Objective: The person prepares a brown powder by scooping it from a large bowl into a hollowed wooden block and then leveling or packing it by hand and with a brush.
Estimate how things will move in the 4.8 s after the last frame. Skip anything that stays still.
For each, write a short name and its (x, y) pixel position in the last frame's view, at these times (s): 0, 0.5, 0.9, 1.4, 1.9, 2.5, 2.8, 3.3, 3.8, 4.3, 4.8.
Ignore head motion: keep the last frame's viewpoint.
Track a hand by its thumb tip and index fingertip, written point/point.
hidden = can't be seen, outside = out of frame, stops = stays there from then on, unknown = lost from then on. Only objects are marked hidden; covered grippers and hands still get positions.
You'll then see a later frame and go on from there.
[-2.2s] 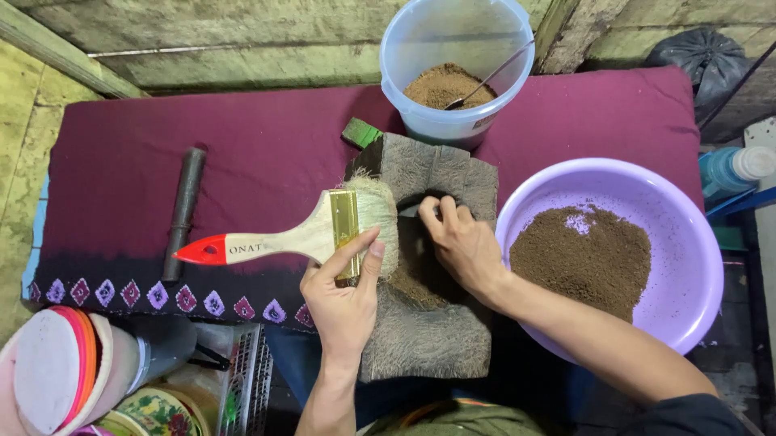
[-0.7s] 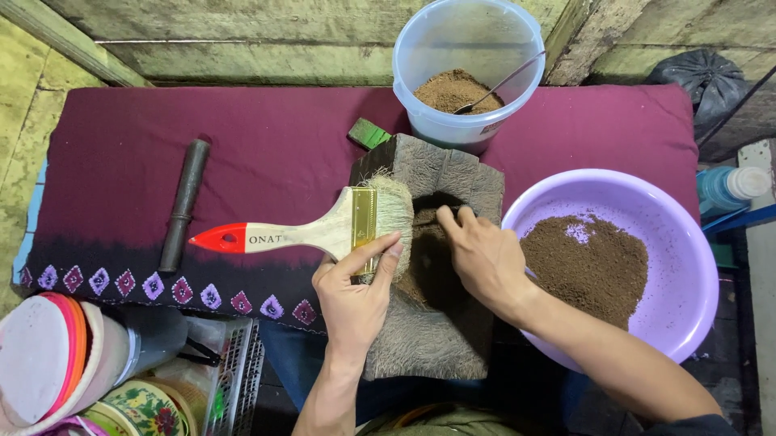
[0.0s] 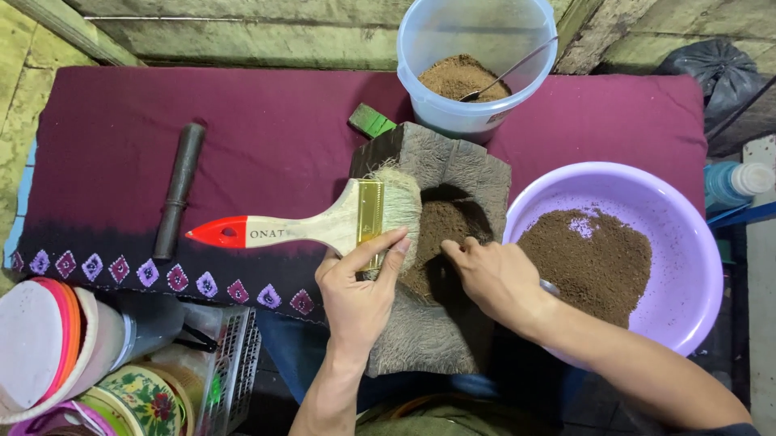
paintbrush with red-tipped handle: (321, 226) (328, 237) (335, 243) (334, 241) (332, 239) (330, 236) (331, 234) (332, 235) (364, 263) (472, 327) (451, 261)
small metal scooping spoon: hidden hidden hidden hidden hidden (431, 265) (440, 264) (454, 263) (470, 263) (593, 280) (546, 268)
left hand: (411, 240)/(408, 229) (414, 253)/(413, 239) (419, 254)/(416, 239) (419, 248)/(422, 238) (418, 251)/(420, 241) (418, 245)/(421, 237) (421, 244)/(423, 234) (417, 247)/(419, 235) (444, 275)/(440, 261) (465, 366)/(446, 345) (475, 279)/(459, 265)
right hand: (471, 262)/(459, 254) (472, 260)/(465, 248) (467, 260)/(452, 238) (472, 264)/(451, 255) (466, 270)/(455, 271) (442, 279)/(446, 274) (457, 256)/(439, 241) (445, 270)/(449, 277) (471, 267)/(473, 274) (597, 286)/(601, 295) (561, 284)/(560, 262)

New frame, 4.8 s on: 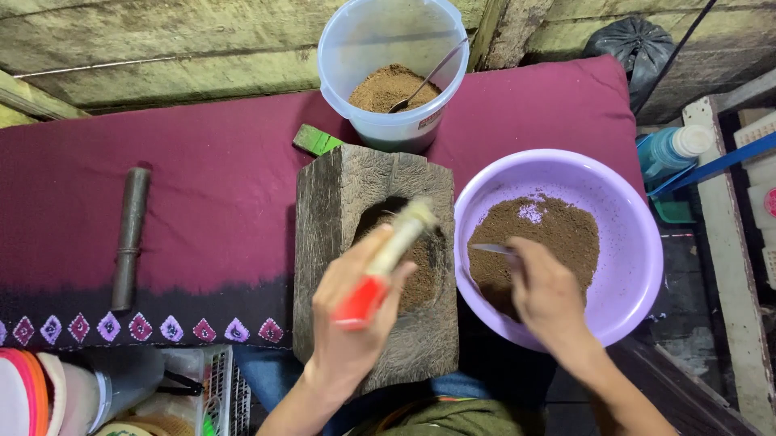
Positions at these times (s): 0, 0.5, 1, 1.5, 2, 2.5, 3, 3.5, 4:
paintbrush with red-tipped handle: (388, 257) (306, 249) (303, 250) (305, 248) (301, 247) stops
small metal scooping spoon: (497, 249) (406, 209) (400, 209) (404, 212) (408, 215) (408, 219) hidden hidden hidden
left hand: (414, 271)/(394, 259) (359, 251)/(365, 233) (357, 250)/(367, 233) (359, 250)/(367, 232) (361, 249)/(372, 232) stops
right hand: (513, 262)/(510, 242) (437, 213)/(429, 208) (432, 218)/(423, 212) (430, 223)/(427, 215) (438, 224)/(435, 215) (440, 230)/(433, 221) (437, 226)/(427, 210) (442, 251)/(425, 235) (428, 255)/(420, 244)

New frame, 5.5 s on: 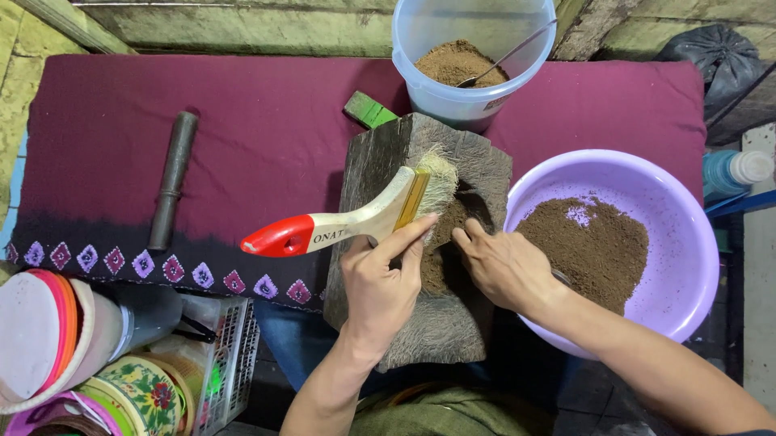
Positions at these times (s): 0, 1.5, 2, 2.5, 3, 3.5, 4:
paintbrush with red-tipped handle: (361, 220) (356, 213) (351, 213) (352, 210) (350, 215) (384, 237) (493, 282)
left hand: (425, 227)/(441, 214) (428, 226)/(442, 215) (426, 224)/(435, 212) (429, 225)/(435, 212) (430, 224)/(435, 211) (466, 277)/(455, 285) (493, 335)/(449, 307)
right hand: (479, 252)/(471, 244) (483, 256)/(468, 246) (474, 267)/(469, 263) (463, 264)/(461, 260) (456, 284)/(463, 279) (480, 272)/(472, 269) (564, 256)/(581, 276)

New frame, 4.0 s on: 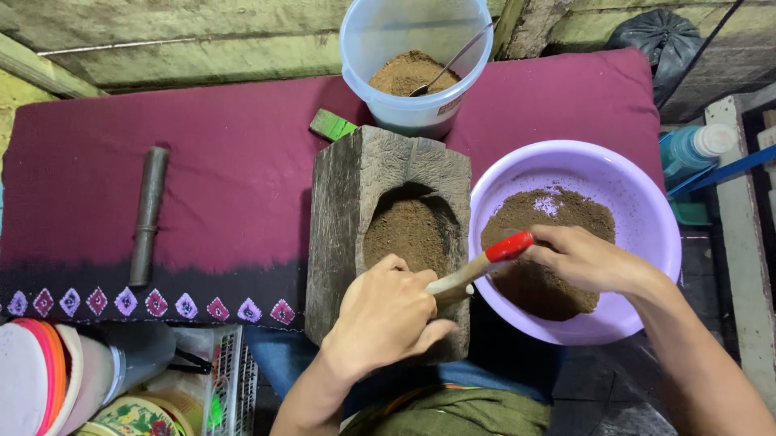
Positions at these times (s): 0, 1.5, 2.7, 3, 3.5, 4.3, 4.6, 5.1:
paintbrush with red-tipped handle: (455, 279) (282, 244) (276, 240) (265, 245) (266, 244) (269, 241) (258, 242) (247, 240)
left hand: (458, 330)/(416, 308) (359, 224)/(367, 214) (360, 228)/(362, 221) (354, 224)/(351, 216) (353, 229)/(356, 226) (360, 230)/(359, 227) (353, 224)/(348, 218) (344, 221)/(337, 213)
right hand: (524, 246)/(543, 264) (433, 234)/(419, 230) (420, 256)/(404, 248) (414, 224)/(403, 215) (419, 233)/(407, 217) (413, 213)/(400, 202) (417, 252)/(402, 238) (417, 218)/(404, 205)

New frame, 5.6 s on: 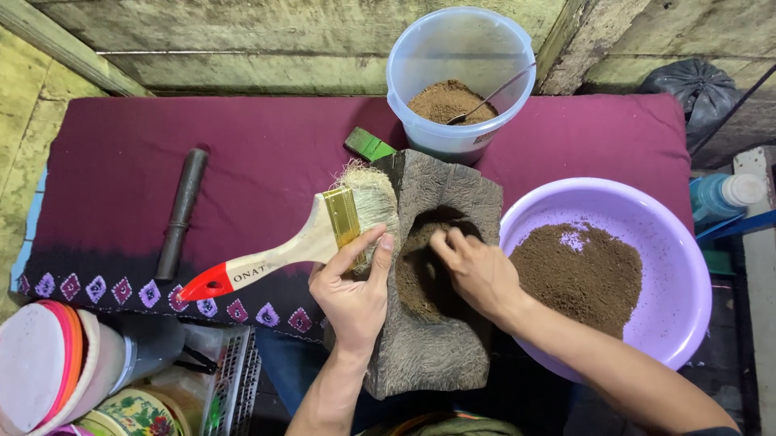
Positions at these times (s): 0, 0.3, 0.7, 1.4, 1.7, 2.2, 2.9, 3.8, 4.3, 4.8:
paintbrush with red-tipped handle: (301, 246) (303, 243) (302, 248) (302, 249) (302, 251) (315, 255) (318, 251) (339, 244) (338, 238) (337, 237)
left hand: (394, 236)/(386, 230) (399, 236)/(387, 230) (397, 239)/(386, 233) (398, 241)/(390, 237) (399, 242)/(390, 238) (410, 251)/(402, 245) (415, 251)/(408, 249) (424, 250)/(419, 248) stops
right hand: (457, 258)/(442, 241) (458, 252)/(448, 243) (464, 273)/(450, 268) (451, 253)/(442, 248) (450, 249)/(440, 245) (443, 246)/(439, 237) (457, 243)/(446, 234) (453, 255)/(443, 253) (474, 270)/(457, 257) (472, 274)/(462, 257)

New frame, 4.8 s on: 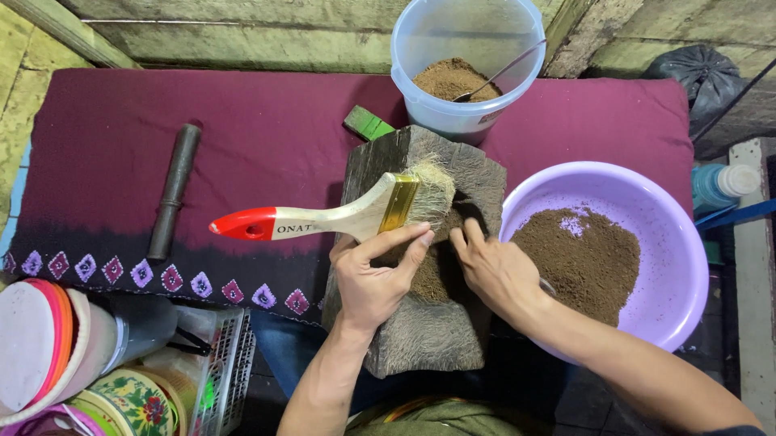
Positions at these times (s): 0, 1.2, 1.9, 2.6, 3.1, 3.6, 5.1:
paintbrush with red-tipped handle: (346, 218) (398, 251) (476, 253) (373, 229) (363, 223) (356, 218) (351, 214)
small metal scooping spoon: hidden hidden (592, 276) (479, 232) hidden hidden hidden
left hand: (434, 234)/(432, 231) (463, 315)/(456, 306) (475, 275)/(474, 247) (439, 241)/(456, 229) (429, 234)/(443, 223) (436, 237)/(439, 224) (447, 247)/(436, 245)
right hand: (475, 261)/(466, 244) (466, 271)/(466, 284) (595, 282)/(605, 297) (501, 252)/(492, 231) (487, 262)/(472, 242) (466, 230)/(454, 214) (469, 267)/(452, 248)

